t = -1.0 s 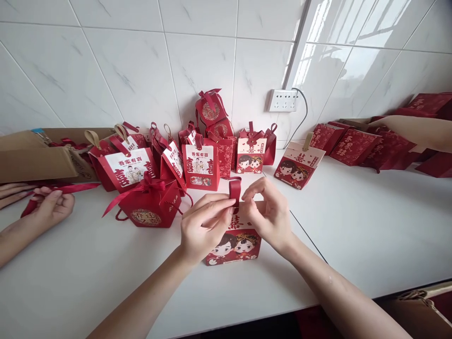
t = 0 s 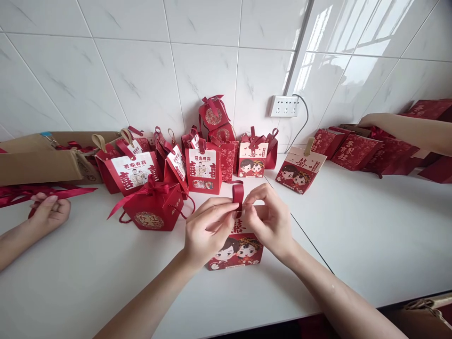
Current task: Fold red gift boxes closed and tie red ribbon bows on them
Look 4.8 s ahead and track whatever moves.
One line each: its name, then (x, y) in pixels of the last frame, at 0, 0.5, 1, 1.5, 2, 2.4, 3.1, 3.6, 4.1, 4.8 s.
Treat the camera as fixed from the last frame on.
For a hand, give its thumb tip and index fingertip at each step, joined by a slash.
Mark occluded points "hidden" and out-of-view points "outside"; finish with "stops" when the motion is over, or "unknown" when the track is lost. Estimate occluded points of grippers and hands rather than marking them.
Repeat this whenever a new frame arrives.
right hand: (246, 204)/(248, 209) (238, 209)/(236, 209) (241, 207)/(240, 217) (248, 194)/(250, 204) (239, 204)/(238, 211) (242, 204)/(246, 208) (254, 177)/(252, 179) (243, 204)/(241, 207) (242, 211)/(241, 206) (240, 212)/(242, 205)

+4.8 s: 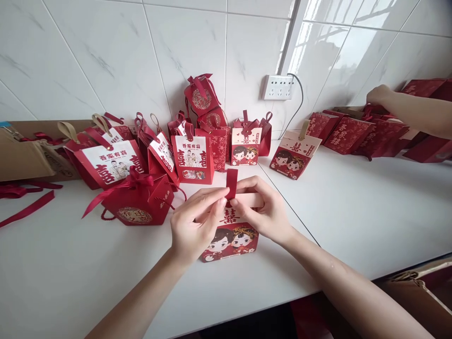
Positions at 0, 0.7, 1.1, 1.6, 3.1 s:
red and cream gift box with cartoon couple: (232, 233) (234, 206) (239, 179) (236, 188) (248, 242)
left hand: (222, 199)/(232, 191) (227, 210)/(206, 165) (226, 202)/(205, 172) (214, 205)/(209, 172) (227, 223)/(235, 205)
right hand: (233, 201)/(235, 194) (251, 175)/(254, 172) (269, 158)/(263, 161) (232, 188)/(229, 189) (271, 223)/(261, 220)

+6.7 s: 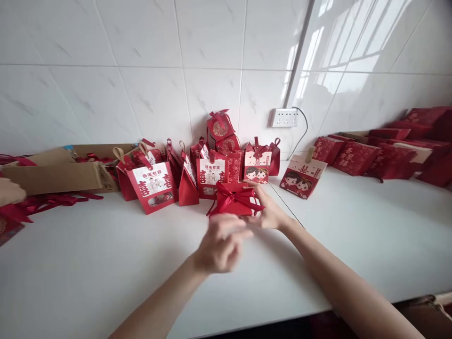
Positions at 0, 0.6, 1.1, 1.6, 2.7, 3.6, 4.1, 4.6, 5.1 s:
red gift box with gold emblem and ribbon bow: (234, 202) (238, 212) (234, 210) (230, 210) (244, 304) (250, 298) (249, 307) outside outside
left hand: (235, 237)/(246, 231) (224, 208)/(218, 201) (216, 206)/(211, 206) (216, 200)/(210, 197) (222, 144)/(223, 145) (223, 245)/(204, 264) (214, 260)/(196, 274) (227, 276)/(208, 298) (216, 281)/(214, 282)
right hand: (245, 217)/(241, 189) (246, 205)/(250, 212) (243, 213)/(247, 218) (272, 183)/(273, 187) (279, 130)/(268, 144) (259, 257)/(264, 257) (271, 264)/(280, 268) (264, 281)/(257, 280) (246, 257)/(235, 261)

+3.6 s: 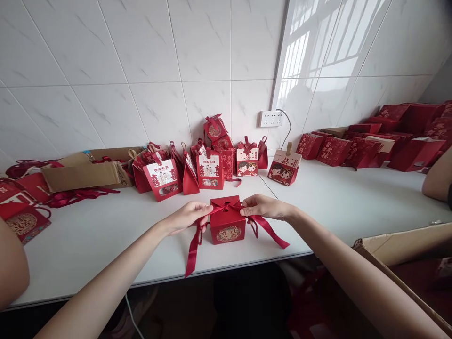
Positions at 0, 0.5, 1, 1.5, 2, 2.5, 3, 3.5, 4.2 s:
red gift box with gold emblem and ribbon bow: (227, 221) (228, 230) (235, 235) (233, 237) stops
left hand: (216, 207)/(204, 222) (210, 218)/(199, 229) (218, 225)/(207, 239) (212, 227)/(210, 229) (226, 212)/(226, 218) (233, 206)/(226, 208) (236, 199)/(228, 202) (227, 207)/(226, 213) (227, 213)/(226, 212)
right hand: (239, 213)/(245, 218) (248, 218)/(257, 224) (236, 215)/(236, 222) (231, 214)/(224, 218) (229, 215)/(226, 218) (229, 219)/(227, 225) (227, 220)/(224, 224) (232, 216)/(228, 218) (229, 214)/(229, 219)

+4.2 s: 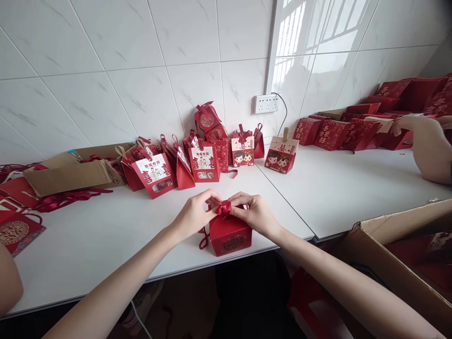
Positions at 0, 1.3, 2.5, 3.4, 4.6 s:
left hand: (222, 207)/(222, 206) (229, 202)/(223, 209) (228, 204)/(226, 209) (214, 231)/(213, 235) (216, 228)/(228, 224)
right hand: (224, 209)/(225, 213) (230, 205)/(230, 210) (233, 221)/(236, 219) (255, 229)/(253, 231) (222, 201)/(222, 190)

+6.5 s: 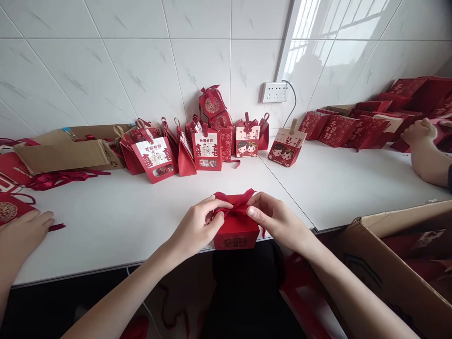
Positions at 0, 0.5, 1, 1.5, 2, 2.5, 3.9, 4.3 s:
left hand: (222, 212)/(234, 208) (224, 211)/(224, 206) (220, 213)/(219, 207) (218, 215)/(225, 213) (215, 217)/(229, 213) (215, 219)/(234, 212) (221, 218)/(240, 203) (221, 218)/(239, 203)
right hand: (243, 211)/(246, 213) (245, 206)/(248, 202) (250, 204)/(250, 200) (240, 190)/(240, 197) (229, 194)/(226, 202) (241, 188)/(246, 193) (249, 202)/(252, 212) (254, 212)/(243, 212)

